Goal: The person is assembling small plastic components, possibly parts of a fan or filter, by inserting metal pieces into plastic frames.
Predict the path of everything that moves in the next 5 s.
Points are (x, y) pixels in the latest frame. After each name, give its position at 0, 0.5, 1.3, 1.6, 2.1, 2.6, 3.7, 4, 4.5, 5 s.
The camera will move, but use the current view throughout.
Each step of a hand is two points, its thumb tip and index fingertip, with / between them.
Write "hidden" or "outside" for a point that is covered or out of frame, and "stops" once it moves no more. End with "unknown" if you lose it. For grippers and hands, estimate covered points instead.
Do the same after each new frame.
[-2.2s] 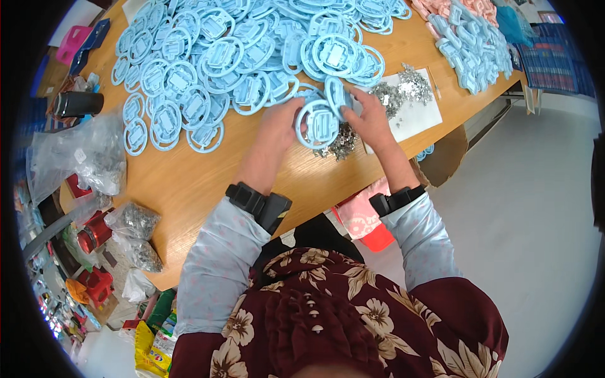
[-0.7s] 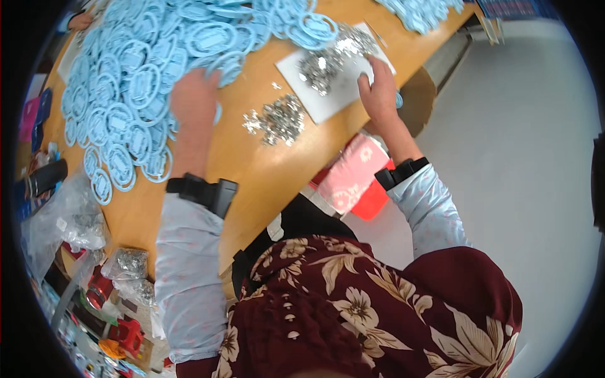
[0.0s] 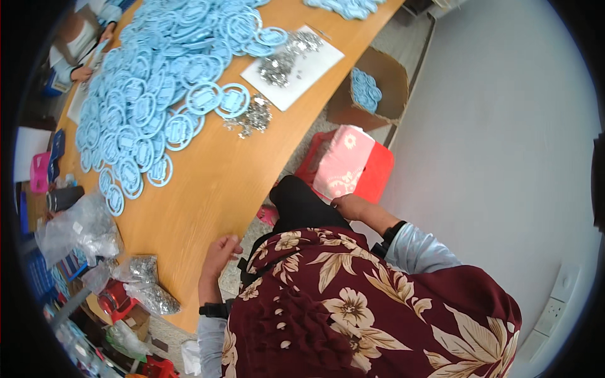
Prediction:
small metal piece: hidden hidden hidden hidden hidden hidden hidden hidden (311, 119) (361, 117)
left hand: (232, 237)/(237, 242) (223, 247)/(233, 248) (202, 240)/(220, 249) (205, 240)/(220, 248) (207, 249)/(220, 261) (265, 236)/(266, 247) (298, 122)/(296, 119) (300, 122)/(297, 119) (311, 117)/(311, 120) (358, 115)/(362, 117)
right hand: (335, 208)/(332, 205) (311, 191)/(304, 186) (312, 192)/(306, 184) (316, 181)/(311, 173) (350, 157)/(356, 146) (352, 157)/(361, 145) (356, 172)/(359, 164) (357, 180)/(363, 165) (353, 168)/(357, 167) (353, 160)/(360, 147)

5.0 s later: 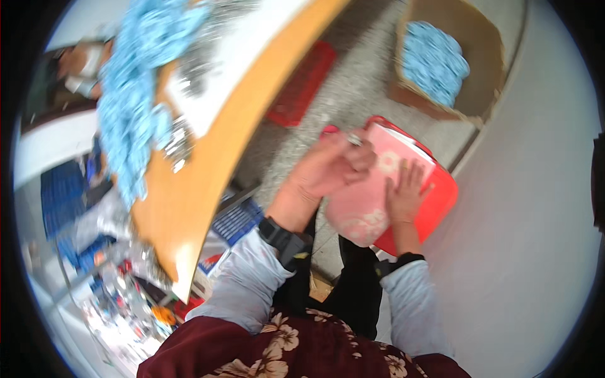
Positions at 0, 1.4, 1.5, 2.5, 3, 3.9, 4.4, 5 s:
red plastic stool: (421, 194) (411, 204) (412, 206) (388, 189) (383, 180) (330, 153) stops
folded pink flower towel: (375, 184) (381, 187) (384, 188) (395, 199) (396, 201) (339, 198) (287, 195) (287, 195)
left hand: (346, 133)/(358, 140) (347, 200)/(336, 180) (348, 202)/(337, 183) (355, 210)/(339, 182) (289, 252)/(292, 241) (240, 250)/(251, 242) (308, 216)/(318, 203) (322, 173)/(333, 164)
right hand: (391, 181)/(407, 161) (411, 228)/(436, 222) (406, 227)/(430, 219) (412, 235)/(427, 232) (359, 213)/(379, 193) (294, 205)/(296, 191) (355, 159)/(363, 158) (371, 146)/(370, 138)

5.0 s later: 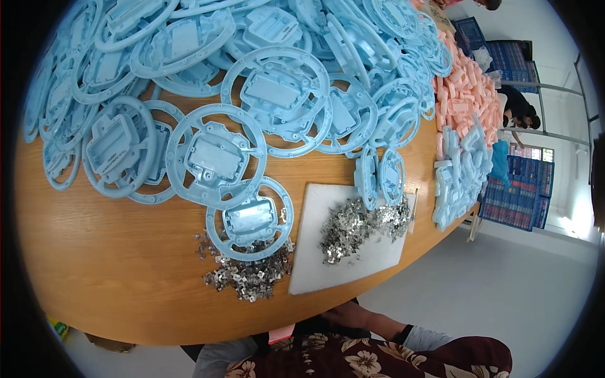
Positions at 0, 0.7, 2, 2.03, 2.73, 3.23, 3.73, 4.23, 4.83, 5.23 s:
light blue plastic wheel frame: (391, 176) (391, 176) (394, 168) (395, 163) (342, 327) (321, 312) (331, 321) (315, 308) (307, 311) (303, 310)
light blue plastic wheel frame: (368, 177) (368, 177) (368, 177) (368, 177) (368, 177) (368, 177) (368, 177) (370, 176) (399, 91) (391, 103)
cardboard box of blue wheel frames: (359, 285) (359, 285) (359, 285) (359, 285) (359, 285) (358, 253) (373, 282) (368, 284) stops
left hand: (285, 313)/(281, 300) (263, 271)/(260, 255) (244, 304)/(243, 310) (243, 304)/(243, 309) (335, 335)/(324, 312) (321, 319)/(312, 299) (321, 325)/(319, 306) (304, 304)/(307, 290) (293, 305)/(300, 291) (278, 306)/(288, 293)
right hand: (324, 315)/(318, 304) (307, 289)/(304, 281) (383, 182)/(392, 162) (387, 175)/(394, 158) (358, 312)/(346, 304) (318, 285)/(320, 286) (379, 271)/(379, 268) (386, 194)/(384, 178) (430, 109)/(416, 96) (433, 186)/(436, 183)

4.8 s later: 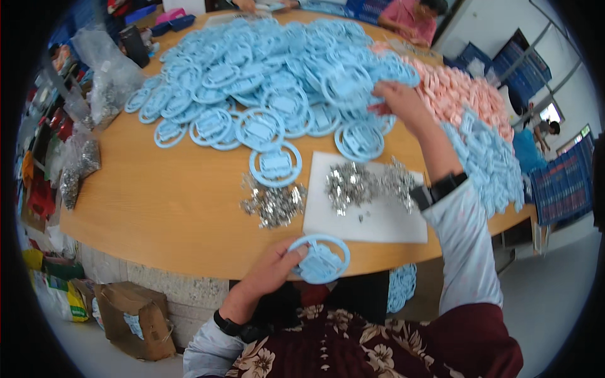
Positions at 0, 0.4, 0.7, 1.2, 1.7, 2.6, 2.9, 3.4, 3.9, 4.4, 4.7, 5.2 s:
light blue plastic wheel frame: (319, 259) (313, 256) (312, 248) (322, 244) (324, 250) (321, 256) (322, 255) (324, 254) (323, 256) (319, 251) (324, 248) (349, 249)
light blue plastic wheel frame: (275, 163) (275, 163) (275, 163) (275, 163) (275, 163) (275, 163) (275, 163) (267, 154) (233, 140) (213, 165) stops
light blue plastic wheel frame: (260, 129) (260, 129) (260, 129) (260, 129) (260, 129) (260, 129) (260, 129) (260, 129) (260, 129) (260, 129) (260, 129) (248, 138)
light blue plastic wheel frame: (362, 140) (362, 140) (362, 140) (362, 140) (362, 140) (330, 119) (331, 126) stops
small screwdriver: (430, 194) (430, 194) (431, 195) (406, 209) (361, 230) hidden hidden hidden (265, 102) (319, 173) (359, 226) (382, 231)
left hand: (305, 249)/(316, 246) (290, 245)/(303, 239) (294, 237)/(305, 230) (305, 232)/(317, 223) (305, 236)/(319, 230) (304, 244)/(319, 236) (304, 243)/(318, 237) (309, 243)/(323, 237) (307, 243)/(321, 234) (305, 237)/(319, 228) (299, 229)/(310, 221) (231, 159)/(239, 144)
right hand: (378, 93)/(375, 94) (438, 165)/(443, 165) (433, 189)/(435, 188) (418, 216)/(409, 212) (351, 236)/(346, 237) (347, 119)/(356, 120) (347, 129)/(355, 123) (293, 153)/(288, 144) (258, 117)/(260, 117) (363, 204)/(358, 209) (349, 241)/(340, 240) (374, 240)/(364, 242)

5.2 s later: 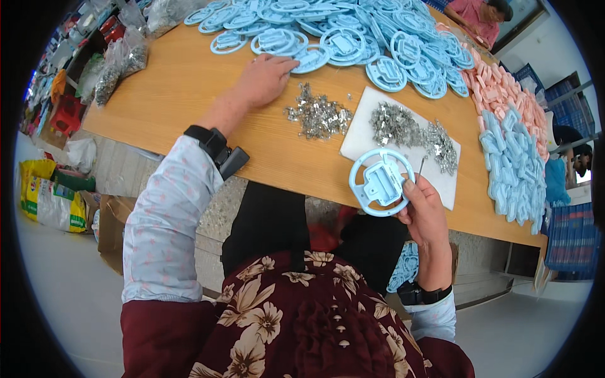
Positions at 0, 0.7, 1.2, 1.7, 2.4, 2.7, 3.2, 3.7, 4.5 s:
light blue plastic wheel frame: (382, 182) (378, 187) (361, 180) (355, 185) (341, 185) (334, 197) (339, 191) (345, 189) (351, 190)
small screwdriver: (421, 168) (413, 185) (421, 182) (408, 167) (451, 195) (451, 195) hidden hidden (417, 175)
left hand: (286, 74)/(296, 64) (318, 83)/(320, 71) (350, 155)/(363, 155) (350, 157)/(361, 157) (344, 162)/(346, 159) (338, 172)/(341, 170) (342, 163)/(350, 166) (343, 157)/(351, 160) (351, 165)/(365, 161)
right hand: (409, 179)/(397, 180) (405, 192)/(391, 186) (406, 193)/(403, 186) (408, 171)/(410, 164) (447, 194)/(454, 185) (447, 193)/(454, 183) (449, 120)/(445, 115) (449, 138)/(445, 137) (410, 175)/(412, 169)

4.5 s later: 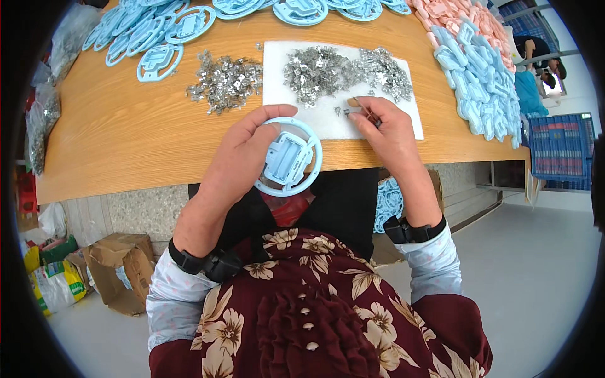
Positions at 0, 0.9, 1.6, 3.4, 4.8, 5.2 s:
light blue plastic wheel frame: (286, 157) (297, 158) (297, 160) (301, 162) (276, 152) (289, 169)
small screwdriver: (367, 112) (351, 122) (360, 109) (358, 127) (368, 120) (357, 138)
small metal piece: (347, 112) (315, 114) (330, 124) hidden hidden hidden
left hand: (276, 128)/(294, 116) (308, 128)/(308, 127) (286, 124)/(306, 120) (283, 135)/(304, 114) (273, 134)/(308, 132) (263, 148)/(278, 130)
right hand: (357, 115)/(359, 107) (322, 123)/(331, 113) (339, 127)/(334, 128) (330, 136)/(318, 147) (346, 127)/(330, 136) (326, 151)/(314, 141)

